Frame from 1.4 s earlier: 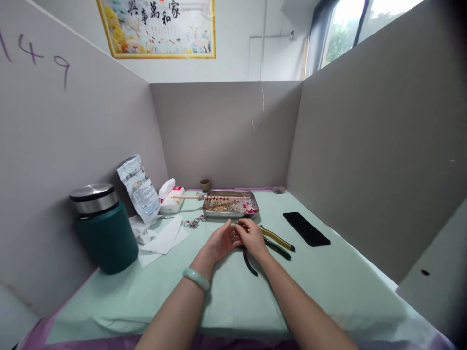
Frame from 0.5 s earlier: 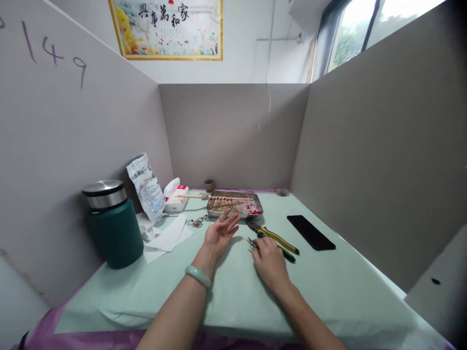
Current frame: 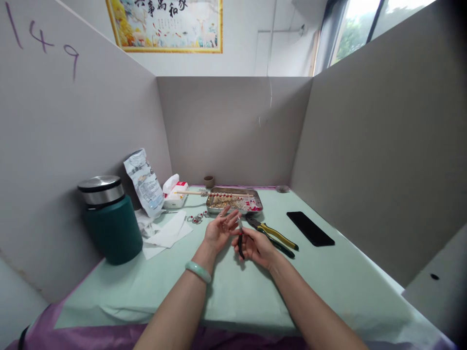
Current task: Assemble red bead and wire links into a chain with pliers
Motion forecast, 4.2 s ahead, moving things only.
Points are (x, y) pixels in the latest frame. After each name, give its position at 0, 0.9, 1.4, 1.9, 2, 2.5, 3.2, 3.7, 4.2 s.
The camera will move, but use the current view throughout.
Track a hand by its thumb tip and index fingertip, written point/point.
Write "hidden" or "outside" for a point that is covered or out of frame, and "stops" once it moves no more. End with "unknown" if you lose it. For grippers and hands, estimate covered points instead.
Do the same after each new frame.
small black-handled pliers: (241, 240) (241, 241) (240, 244) (244, 240) (245, 239) (243, 241) (250, 237) (249, 241) (254, 254)
red bead and wire link chain: (227, 215) (233, 222) (231, 224) (234, 220) (233, 219) (234, 221) (230, 216) (234, 223) (240, 225)
left hand: (228, 219)/(229, 207) (231, 219)/(232, 206) (231, 217)/(233, 205) (229, 216)/(233, 205) (229, 216)/(233, 205) (230, 216)/(233, 206) (230, 218)/(232, 212) (236, 219)/(237, 224) (242, 223)/(240, 230)
right hand: (241, 229)/(234, 234) (241, 234)/(234, 239) (240, 237)/(233, 243) (243, 233)/(236, 238) (245, 232)/(238, 236) (243, 233)/(236, 239) (250, 230)/(243, 236) (245, 239)/(253, 239) (241, 219)/(240, 223)

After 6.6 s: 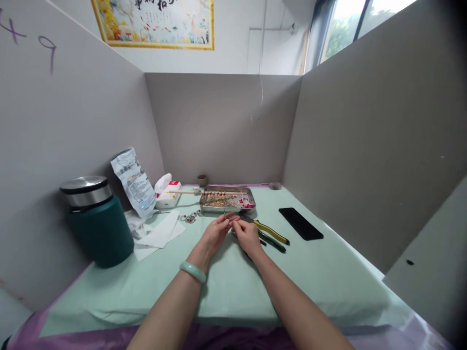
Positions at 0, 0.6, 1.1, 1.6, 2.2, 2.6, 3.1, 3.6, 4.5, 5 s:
left hand: (231, 220)/(234, 214) (238, 222)/(240, 213) (238, 223)/(242, 213) (240, 225)/(243, 215) (237, 223)/(236, 217) (238, 225)/(238, 218) (234, 218)/(235, 215) (230, 216)/(232, 215) (229, 218)/(232, 221) (232, 221)/(239, 221)
right hand: (233, 221)/(233, 232) (236, 218)/(237, 220) (238, 217)/(239, 218) (237, 217)/(239, 223) (243, 216)/(244, 217) (246, 215)/(248, 217) (244, 214)/(245, 218) (242, 215)/(239, 215) (242, 215)/(235, 217) (244, 212)/(240, 219)

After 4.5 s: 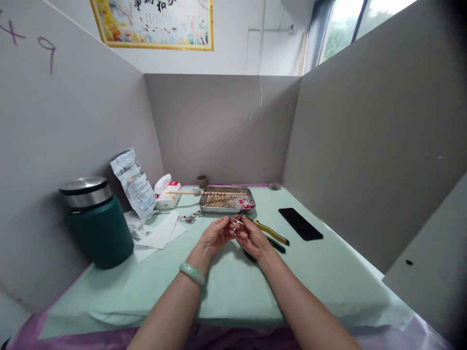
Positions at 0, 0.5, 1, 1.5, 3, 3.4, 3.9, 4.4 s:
small black-handled pliers: (248, 254) (248, 254) (248, 254) (248, 254) (248, 254) (248, 254) (248, 254) (243, 244)
left hand: (229, 218)/(232, 222) (232, 222)/(239, 221) (231, 222)/(237, 229) (233, 228)/(233, 234) (231, 221)/(234, 227) (232, 222)/(233, 228) (234, 226)/(231, 231) (227, 217)/(228, 220)
right hand: (241, 216)/(235, 217) (244, 213)/(239, 220) (243, 217)/(239, 226) (234, 226)/(234, 234) (238, 220)/(238, 226) (238, 221)/(238, 225) (235, 223)/(236, 228) (239, 231)/(240, 232)

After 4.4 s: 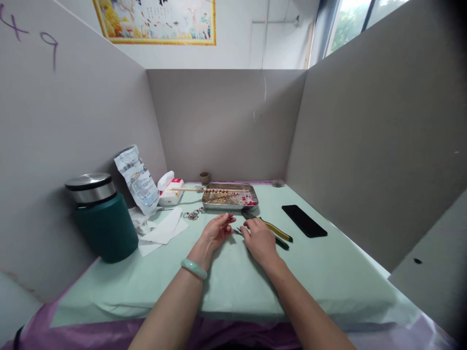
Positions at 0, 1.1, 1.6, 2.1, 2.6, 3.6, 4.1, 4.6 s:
small black-handled pliers: (246, 239) (242, 227) (240, 230) (243, 230) (237, 234) stops
left hand: (229, 213)/(230, 216) (226, 209)/(227, 217) (228, 213)/(229, 222) (232, 212)/(232, 220) (231, 213)/(230, 222) (230, 214)/(230, 222) (230, 214)/(232, 220) (225, 212)/(221, 211)
right hand: (242, 227)/(242, 228) (242, 216)/(232, 222) (239, 221)/(232, 227) (239, 221)/(234, 226) (234, 225)/(232, 231) (233, 225)/(232, 232) (238, 223)/(231, 230) (238, 224)/(231, 230)

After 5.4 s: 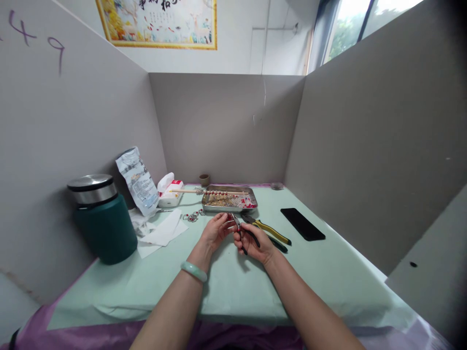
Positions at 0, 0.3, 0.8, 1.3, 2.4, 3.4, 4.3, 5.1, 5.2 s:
right hand: (240, 224)/(234, 230) (242, 224)/(235, 229) (243, 223)/(238, 228) (243, 223)/(238, 228) (242, 224)/(237, 230) (236, 230)/(232, 236) (234, 231)/(233, 237) stops

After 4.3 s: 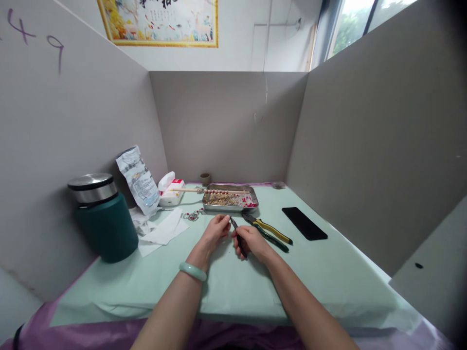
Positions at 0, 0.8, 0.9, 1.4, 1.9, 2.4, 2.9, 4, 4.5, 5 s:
small black-handled pliers: (239, 236) (238, 235) (238, 234) (237, 236) (242, 233) (246, 233) stops
left hand: (233, 215)/(230, 223) (233, 216)/(229, 222) (232, 214)/(228, 221) (229, 212)/(226, 221) (230, 212)/(228, 219) (233, 214)/(232, 222) (235, 216)/(232, 222) (235, 216)/(239, 215) (236, 217)/(241, 215) (236, 216)/(237, 220)
right hand: (235, 230)/(234, 236) (235, 230)/(233, 236) (234, 229)/(232, 235) (231, 231)/(229, 236) (241, 225)/(232, 230) stops

